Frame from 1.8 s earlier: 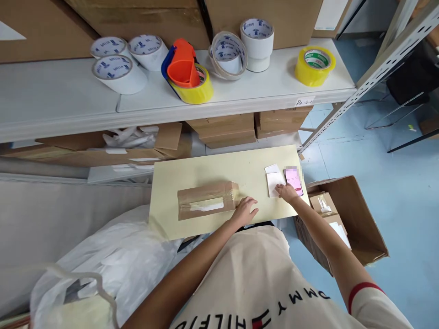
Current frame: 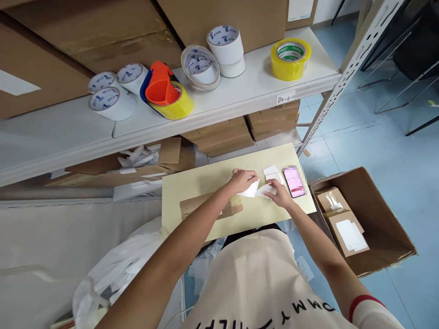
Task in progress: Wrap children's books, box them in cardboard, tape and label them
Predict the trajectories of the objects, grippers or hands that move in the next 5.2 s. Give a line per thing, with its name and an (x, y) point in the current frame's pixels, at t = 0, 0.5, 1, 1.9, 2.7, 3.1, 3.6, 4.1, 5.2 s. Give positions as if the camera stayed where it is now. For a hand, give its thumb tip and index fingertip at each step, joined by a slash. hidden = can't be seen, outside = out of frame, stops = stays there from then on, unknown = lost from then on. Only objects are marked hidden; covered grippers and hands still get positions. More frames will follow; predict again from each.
white adhesive label: (249, 187) (227, 187) (190, 222) (124, 285) (114, 278) (142, 255) (174, 245) (152, 239) (146, 233)
label backing paper: hidden hidden hidden hidden hidden (170, 267) (179, 243) (150, 235) (67, 176)
left hand: (256, 178)/(257, 182) (227, 168)/(228, 171) (186, 234)/(196, 221) (131, 284)/(156, 268) (150, 280)/(162, 279) (160, 271)/(165, 272) (164, 237)/(174, 239) (132, 237)/(141, 239) (73, 188)/(79, 179)
right hand: (265, 191)/(264, 185) (261, 189)/(270, 173) (215, 211)/(230, 191) (161, 269)/(154, 267) (153, 281)/(157, 276) (177, 265)/(184, 262) (202, 253)/(214, 253) (195, 235)/(206, 233) (162, 243)/(178, 238)

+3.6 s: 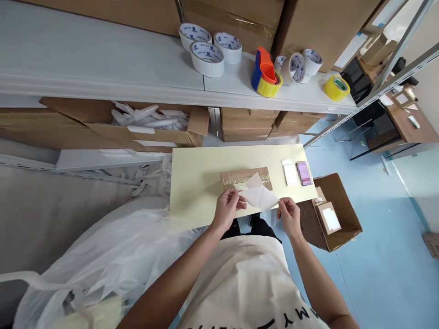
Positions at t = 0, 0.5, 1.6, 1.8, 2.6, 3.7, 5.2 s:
white adhesive label: (259, 192) (250, 182) (229, 182) (220, 178) (240, 189) (246, 184) (246, 183)
label backing paper: (250, 196) (225, 187) (118, 112) hidden hidden hidden hidden
left hand: (241, 189)/(238, 196) (213, 185)/(211, 191) (122, 127)/(126, 120) (179, 180)/(172, 170) (226, 186)/(228, 189) (230, 184)/(227, 181) (249, 200)/(245, 181)
right hand: (280, 200)/(278, 206) (273, 187)/(272, 191) (248, 190)/(249, 192) (237, 188)/(239, 193) (255, 193)/(254, 188) (257, 184)/(255, 181) (249, 197)/(249, 178)

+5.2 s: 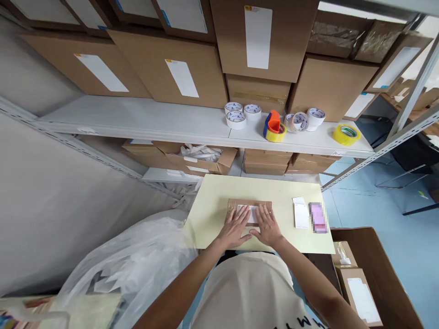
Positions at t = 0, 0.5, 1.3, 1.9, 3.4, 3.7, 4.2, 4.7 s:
small taped cardboard parcel: (250, 211) (250, 211) (252, 223) (291, 243) (384, 308) (384, 308) hidden hidden
white adhesive label: (251, 214) (251, 214) (252, 227) (296, 254) hidden hidden hidden hidden
left hand: (250, 234)/(251, 212) (243, 224)/(244, 208) (242, 220)/(235, 209) (283, 234)/(278, 219) (347, 272)/(349, 262) (320, 248)/(319, 238) (216, 271)/(218, 260) (184, 291)/(186, 280)
right hand: (250, 229)/(256, 210) (257, 229)/(260, 211) (265, 225)/(271, 224) (319, 266)/(325, 261) (378, 297)/(382, 290) (341, 256)/(338, 246) (242, 256)/(244, 251) (197, 264)/(203, 260)

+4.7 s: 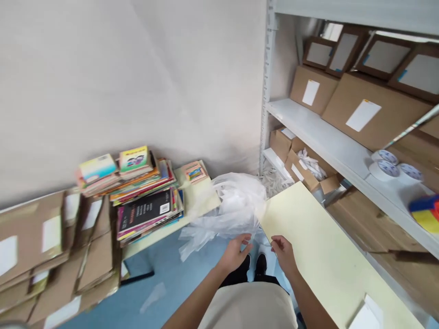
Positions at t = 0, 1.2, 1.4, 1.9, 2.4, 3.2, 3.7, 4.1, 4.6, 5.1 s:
small blue and yellow children's book: (97, 168) (97, 168) (95, 172) (95, 181) (107, 179) (154, 189) (238, 218) (297, 256) (310, 260) (312, 249)
left hand: (250, 244)/(252, 237) (101, 192)/(92, 184) (110, 194)/(99, 181) (91, 204)/(85, 192) (93, 199)/(86, 188) (125, 196)/(142, 193) (225, 220)/(230, 224) (280, 249)/(280, 249) (294, 251)/(290, 249) (297, 238)/(295, 241)
right hand: (270, 239)/(270, 239) (118, 197)/(120, 182) (109, 195)/(111, 176) (115, 197)/(99, 184) (115, 187)/(110, 188) (163, 177)/(168, 176) (252, 220)/(262, 211) (314, 257)/(315, 250) (332, 266)/(330, 260) (334, 253)/(332, 245)

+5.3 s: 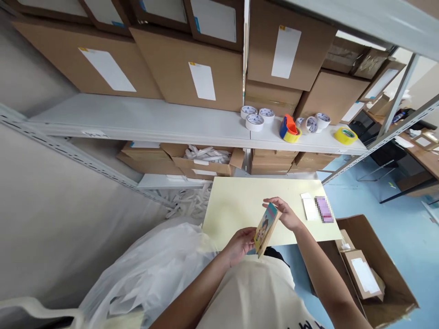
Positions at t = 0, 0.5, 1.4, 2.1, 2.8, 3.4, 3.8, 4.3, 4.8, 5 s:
small blue and yellow children's book: (266, 228) (259, 217) (261, 223) (262, 218) (279, 214) (245, 213) (229, 210) (225, 199) (225, 198) (225, 194)
left hand: (257, 233)/(258, 233) (246, 228)/(245, 225) (248, 233)/(249, 228) (247, 223)/(251, 223) (271, 218)/(271, 223) (241, 223)/(240, 220) (224, 224)/(224, 219) (220, 212)/(220, 206) stops
right hand: (271, 212)/(269, 204) (271, 202)/(271, 201) (273, 206)/(270, 198) (276, 203)/(273, 205) (287, 198)/(284, 196) (250, 218)/(250, 214) (237, 217)/(236, 213) (231, 213)/(233, 200) (230, 213)/(233, 198) (234, 215)/(237, 201)

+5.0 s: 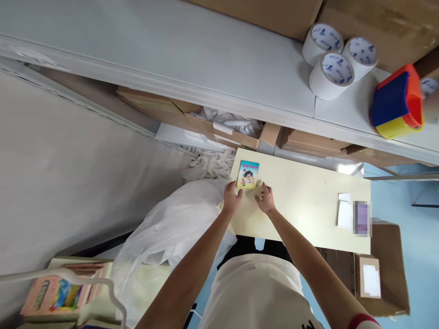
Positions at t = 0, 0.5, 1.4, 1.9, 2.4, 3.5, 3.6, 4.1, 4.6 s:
orange and blue tape dispenser: (398, 101) (398, 101) (341, 196) (320, 200) (326, 200) (329, 209) stops
white foam wrapping sheet: hidden hidden hidden hidden hidden hidden hidden (185, 259) (142, 316)
left hand: (240, 190)/(237, 181) (332, 145)/(324, 136) (341, 212)/(327, 197) (323, 214)/(314, 201) (324, 219)/(314, 201) (185, 276)/(180, 272) (182, 269)/(176, 265) (177, 266)/(173, 259) (141, 322)/(151, 301)
right hand: (255, 196)/(261, 180) (379, 155)/(388, 141) (342, 213)/(350, 197) (320, 211)/(326, 200) (325, 213)/(335, 203) (214, 260)/(206, 258) (203, 252)/(197, 248) (190, 248)/(185, 247) outside/(139, 305)

